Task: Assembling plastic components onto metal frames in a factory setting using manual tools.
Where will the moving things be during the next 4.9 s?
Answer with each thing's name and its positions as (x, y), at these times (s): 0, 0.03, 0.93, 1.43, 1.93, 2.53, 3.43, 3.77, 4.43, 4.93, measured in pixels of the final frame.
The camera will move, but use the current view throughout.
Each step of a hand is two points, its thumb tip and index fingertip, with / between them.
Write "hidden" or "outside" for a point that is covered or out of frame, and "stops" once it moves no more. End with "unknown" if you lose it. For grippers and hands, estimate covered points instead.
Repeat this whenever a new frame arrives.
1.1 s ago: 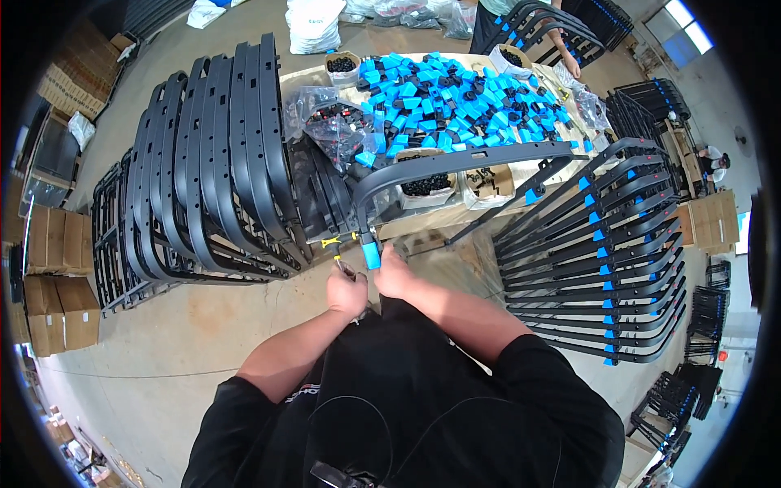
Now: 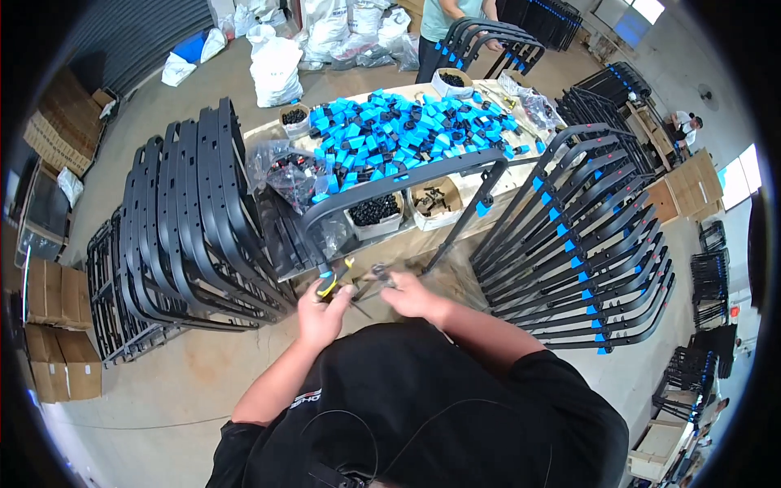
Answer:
black U-shaped metal frame: (400, 182) (400, 182) (400, 193) (390, 204) (392, 211) (396, 193) (389, 198) (394, 199) (424, 179) (415, 182)
yellow and black T-handle tool: (332, 283) (338, 276) (434, 205) (467, 147) (471, 144) (481, 236) (427, 205) stops
metal ratchet wrench: (381, 276) (374, 274) (447, 228) (478, 167) (486, 172) (488, 254) (435, 211) (430, 217) stops
left hand: (342, 292)/(337, 289) (353, 285)/(348, 284) (335, 273)/(304, 266) (332, 278)/(311, 276) (337, 276)/(329, 266) (336, 276)/(319, 266) (329, 318)/(314, 315) (324, 263)/(301, 244) (388, 200)/(368, 181) (385, 199)/(367, 183)
right hand: (385, 290)/(382, 289) (379, 284)/(374, 283) (461, 215)/(455, 205) (472, 163)/(472, 158) (468, 159)/(467, 161) (479, 241)/(482, 241) (441, 202)/(443, 197) (474, 214)/(484, 206) (474, 217)/(478, 217) (464, 219)/(462, 202)

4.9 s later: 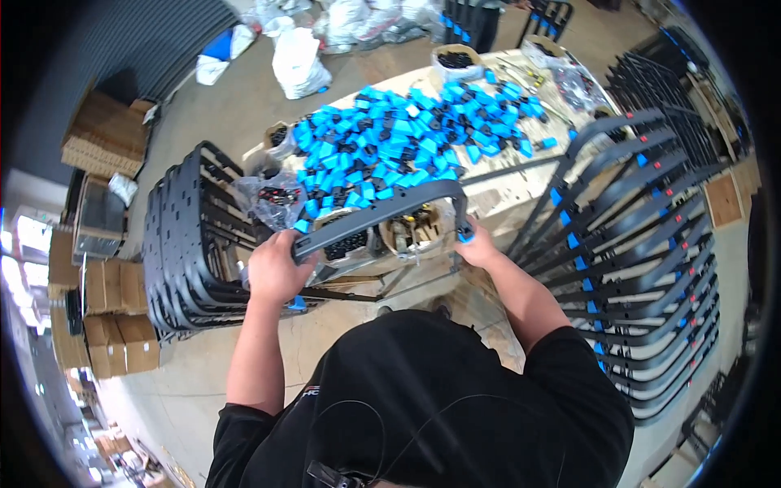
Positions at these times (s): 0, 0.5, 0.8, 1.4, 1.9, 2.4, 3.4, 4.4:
black U-shaped metal frame: (378, 212) (358, 220) (336, 232) (311, 251) (311, 251) (311, 251) (311, 251) (346, 231)
small red and black plastic part: hidden hidden hidden hidden hidden (302, 197) (290, 232) (308, 239)
left hand: (312, 256)/(295, 239) (316, 258)/(297, 231) (319, 268)/(301, 235) (279, 207)/(280, 204) (302, 204)/(297, 199) (302, 206)/(301, 197) (292, 245)/(291, 222) (311, 254)/(302, 233)
right hand: (455, 243)/(458, 219) (468, 223)/(476, 195) (332, 129)/(342, 108) (334, 181)/(345, 177) (343, 174)/(353, 172) (343, 176)/(354, 173) (324, 185)/(336, 179) (319, 186)/(330, 180)

